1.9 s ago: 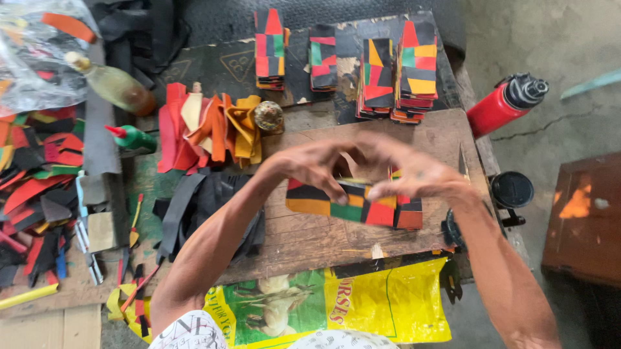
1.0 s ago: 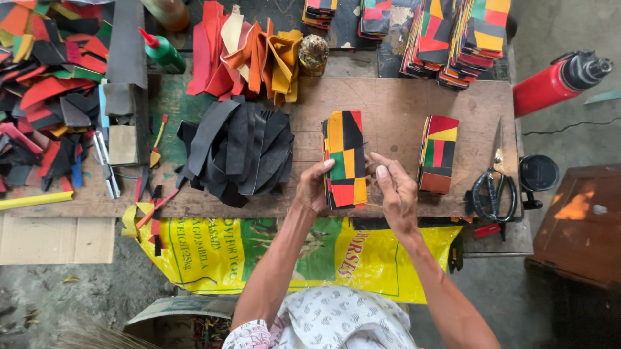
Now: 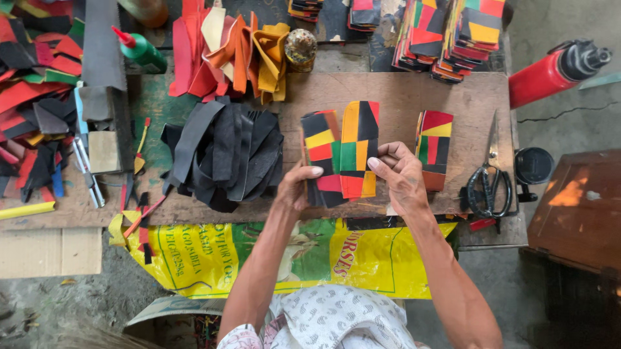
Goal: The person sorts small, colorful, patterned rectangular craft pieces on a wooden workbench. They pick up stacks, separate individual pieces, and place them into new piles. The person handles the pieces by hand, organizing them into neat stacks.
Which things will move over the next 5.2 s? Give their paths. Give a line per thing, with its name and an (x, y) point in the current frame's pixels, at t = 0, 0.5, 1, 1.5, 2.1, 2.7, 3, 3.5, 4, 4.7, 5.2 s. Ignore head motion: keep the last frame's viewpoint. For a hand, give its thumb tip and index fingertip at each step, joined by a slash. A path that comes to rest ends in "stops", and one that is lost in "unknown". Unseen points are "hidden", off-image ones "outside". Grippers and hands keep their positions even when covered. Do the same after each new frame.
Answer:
stack of patchwork pieces: (323, 160) (319, 162) (335, 158) (337, 152) (343, 154) (337, 150) (340, 150) (351, 150) (345, 144) stops
yellow and black patchwork piece: (359, 149) (361, 107) (372, 92) stops
patchwork piece with yellow band and pink patch: (324, 158) (321, 161) (343, 156) (426, 139) (429, 140) hidden hidden hidden hidden hidden hidden
patchwork piece with yellow edge and red wedges: hidden hidden hidden (338, 152) (346, 154) (421, 142) (428, 151) (431, 146) hidden hidden hidden
patchwork piece with two yellow triangles: hidden hidden hidden hidden hidden (339, 150) (342, 150) (356, 151) (427, 150) hidden hidden
patchwork piece with white triangle: hidden hidden hidden hidden hidden hidden hidden hidden (352, 142) (426, 140) (434, 144)
left hand: (317, 171)/(326, 151) (309, 177)/(318, 154) (335, 172)/(343, 147) (324, 162)/(337, 144) (337, 167)/(343, 147) (327, 158)/(338, 141) (331, 159)/(341, 144) (347, 162)/(353, 143) (334, 150)/(356, 139) (339, 146)/(357, 140) (341, 147)/(347, 140)
right hand: (372, 160)/(377, 150) (382, 128)/(391, 112) (355, 171)/(363, 150) (429, 155)/(441, 140) (391, 163)/(391, 152) (427, 156)/(436, 144) (437, 163)/(445, 153) (389, 167)/(388, 155) (436, 162)/(443, 149) (427, 156)/(431, 145) (371, 160)/(375, 145)

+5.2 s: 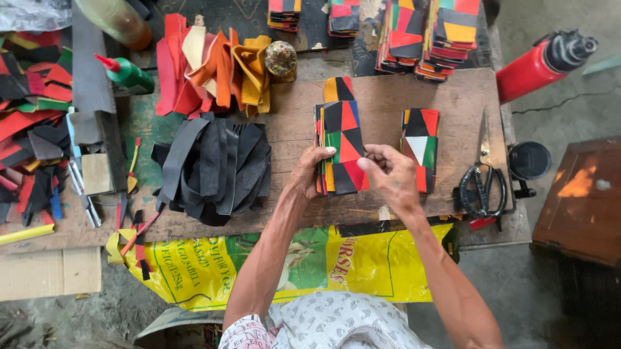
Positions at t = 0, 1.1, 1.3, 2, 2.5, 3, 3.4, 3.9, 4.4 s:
stack of patchwork pieces: (339, 148) (326, 147) (326, 145) (333, 146) (327, 151) (317, 146) (312, 144) (299, 134) (295, 136)
patchwork piece with red triangles and blue sliver: (345, 146) (350, 108) (350, 108) (350, 108) hidden hidden hidden hidden hidden
patchwork piece with yellow corner square: hidden (376, 128) (418, 141) hidden hidden hidden hidden hidden hidden
patchwork piece with yellow and orange end: hidden (330, 147) (330, 145) (414, 143) (422, 152) stops
pink, black and green patchwork piece: hidden hidden hidden (335, 145) (350, 136) (359, 107) (359, 107) (359, 107) hidden
black patchwork piece with pink stripe: hidden hidden hidden hidden (327, 154) (333, 142) (340, 137) (339, 135) (359, 114)
patchwork piece with cream and blue patches: hidden hidden hidden hidden hidden (308, 134) (310, 139) (301, 134) (292, 135)
left hand: (332, 150)/(339, 142) (319, 146)/(335, 139) (315, 143)/(340, 140) (325, 146)/(347, 142) (324, 139)/(334, 136) (323, 141)/(327, 138) (322, 145)/(325, 138) (319, 143)/(315, 136) (310, 143)/(304, 133)
right hand: (362, 162)/(366, 146) (388, 147)/(395, 137) (427, 157)/(438, 147) (423, 151)/(431, 140) (363, 147)/(365, 134) (343, 151)/(348, 141) (350, 144)/(357, 139) (350, 146)/(354, 140) (359, 133)/(354, 125)

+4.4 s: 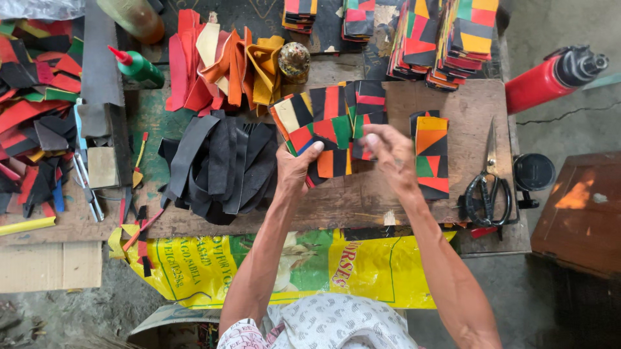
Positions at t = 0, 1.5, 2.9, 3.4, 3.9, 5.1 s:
stack of patchwork pieces: (305, 136) (326, 141) (327, 144) (332, 145) (329, 147) hidden
black patchwork piece with red and orange patches: (331, 132) (438, 154) hidden hidden hidden hidden
patchwork piece with cream and blue patches: (302, 135) (329, 140) (429, 154) hidden hidden hidden
patchwork piece with orange and pink ends: hidden hidden (346, 145) (424, 151) (426, 154) hidden
black and red patchwork piece with orange wedge: hidden hidden hidden (338, 144) (346, 148) (368, 120)
yellow, red and green patchwork piece: hidden hidden hidden (317, 145) (323, 145) (434, 154)
left hand: (319, 144)/(313, 133) (311, 136)/(321, 134) (331, 139)/(336, 141) (321, 134)/(336, 132) (331, 142)/(338, 140) (407, 165)/(393, 139)
right hand: (369, 136)/(364, 128) (453, 163)/(458, 143) (364, 157)/(366, 140) (442, 159)/(454, 139) (361, 159)/(363, 139) (452, 150)/(465, 134)

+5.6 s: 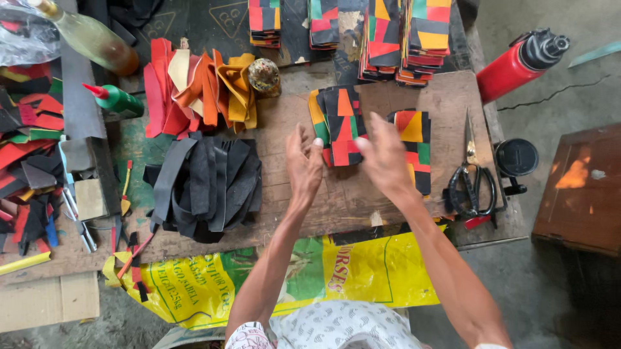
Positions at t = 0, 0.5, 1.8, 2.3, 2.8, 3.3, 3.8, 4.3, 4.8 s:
thick stack of patchwork pieces: (265, 19) (265, 19) (265, 19) (265, 19) (265, 19) (265, 19) (265, 19) (278, 5) (284, 43)
yellow and black patchwork piece: (317, 116) hidden (353, 125) (346, 130) hidden hidden hidden hidden hidden
black and red patchwork piece with orange wedge: (343, 126) (332, 129) (320, 138) (329, 129) (338, 121) (331, 9) (328, 28) stops
thin stack of patchwork pieces: (338, 126) (330, 129) (315, 138) (337, 132) (338, 119) (331, 6) (329, 30) stops
patchwork piece with red wedge and green square: hidden (273, 6) (273, 6) (273, 6) (273, 6) (273, 6) (273, 6) (281, 1) (286, 41)
left hand: (319, 140)/(302, 124) (328, 143)/(314, 125) (318, 150)/(322, 133) (332, 144)/(330, 133) (323, 129)/(323, 118) outside outside (283, 8)/(277, 11) (284, 42)/(290, 31)
right hand: (364, 142)/(377, 116) (334, 134)/(351, 112) (365, 128)/(365, 115) (345, 134)/(344, 121) (340, 125)/(344, 100) (375, 107)/(378, 82) (381, 116)/(384, 93) (376, 123)/(380, 100) (365, 124)/(367, 98)

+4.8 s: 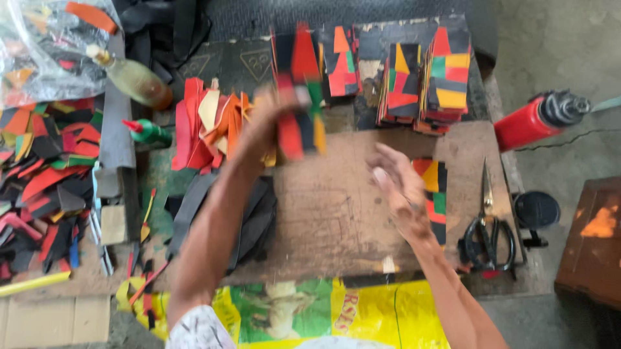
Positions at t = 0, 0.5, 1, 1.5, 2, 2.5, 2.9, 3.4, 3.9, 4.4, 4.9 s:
thick stack of patchwork pieces: (299, 92) (319, 203) (314, 203) (313, 200) (316, 197) (320, 198) (315, 199) (319, 196) (322, 195) stops
patchwork piece with red wedge and green square: (301, 92) (326, 201) (322, 201) (363, 173) (351, 175) hidden hidden hidden hidden hidden hidden
black patchwork piece with tan triangle: hidden hidden hidden (315, 198) (320, 197) (358, 167) hidden hidden hidden hidden hidden
red, black and green patchwork piece: hidden hidden hidden hidden hidden (325, 196) (350, 184) (358, 172) stops
patchwork piece with yellow and pink stripes: hidden hidden hidden hidden hidden hidden (317, 199) (324, 196) (418, 204) (418, 204) hidden
patchwork piece with black and orange triangles: hidden hidden hidden hidden hidden hidden hidden hidden (324, 197) (334, 200) (409, 193)
left hand: (299, 94)/(305, 81) (314, 219)/(323, 193) (310, 219)/(322, 194) (301, 215)/(319, 196) (308, 214)/(319, 195) (310, 213)/(321, 192) (308, 213)/(321, 192) (315, 211)/(324, 188) (313, 209)/(329, 191) (319, 209)/(331, 188) (312, 207)/(326, 188)
right hand: (375, 173)/(377, 147) (330, 212)/(335, 182) (326, 215)/(334, 194) (368, 181)/(382, 163) (329, 212)/(337, 203) (349, 200)/(354, 184) (358, 191)/(365, 183) (333, 211)/(342, 200) (429, 210)/(446, 194) (342, 211)/(349, 203) (420, 200)/(429, 186)

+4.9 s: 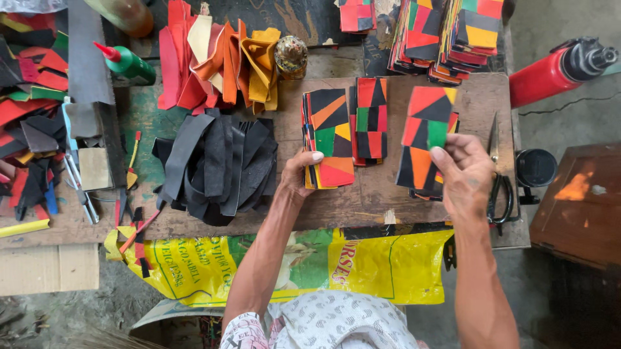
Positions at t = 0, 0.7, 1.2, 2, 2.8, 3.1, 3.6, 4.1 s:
thick stack of patchwork pieces: (328, 139) (335, 138) (339, 139) (339, 132) (328, 135) (344, 136) (374, 134) (402, 143)
patchwork piece with black and orange triangles: (426, 138) (375, 118) (375, 118) (375, 118) hidden hidden hidden hidden
patchwork piece with diagonal orange streak: (331, 138) (413, 134) (436, 144) hidden hidden hidden hidden hidden
red and black patchwork piece with yellow patch: hidden (339, 139) (351, 140) (444, 144) (444, 144) (444, 144) hidden hidden
patchwork piece with blue line and yellow corner: hidden hidden hidden (343, 131) (384, 119) (392, 93) stops
patchwork piece with black wedge on yellow: hidden hidden hidden hidden (332, 134) (356, 135) (450, 140) (450, 140)
left hand: (317, 155)/(330, 136) (323, 153)/(346, 136) (335, 156)/(347, 131) (333, 151)/(346, 134) (319, 149)/(325, 129) (343, 153)/(348, 131) (372, 154)/(389, 131) (404, 162)/(417, 137)
right hand: (433, 148)/(445, 134) (423, 148)/(434, 137) (376, 154)/(377, 138) (416, 149)/(422, 135) (397, 127)/(410, 106) (365, 147)/(374, 140) (459, 148)/(489, 126) (415, 106)/(419, 89)

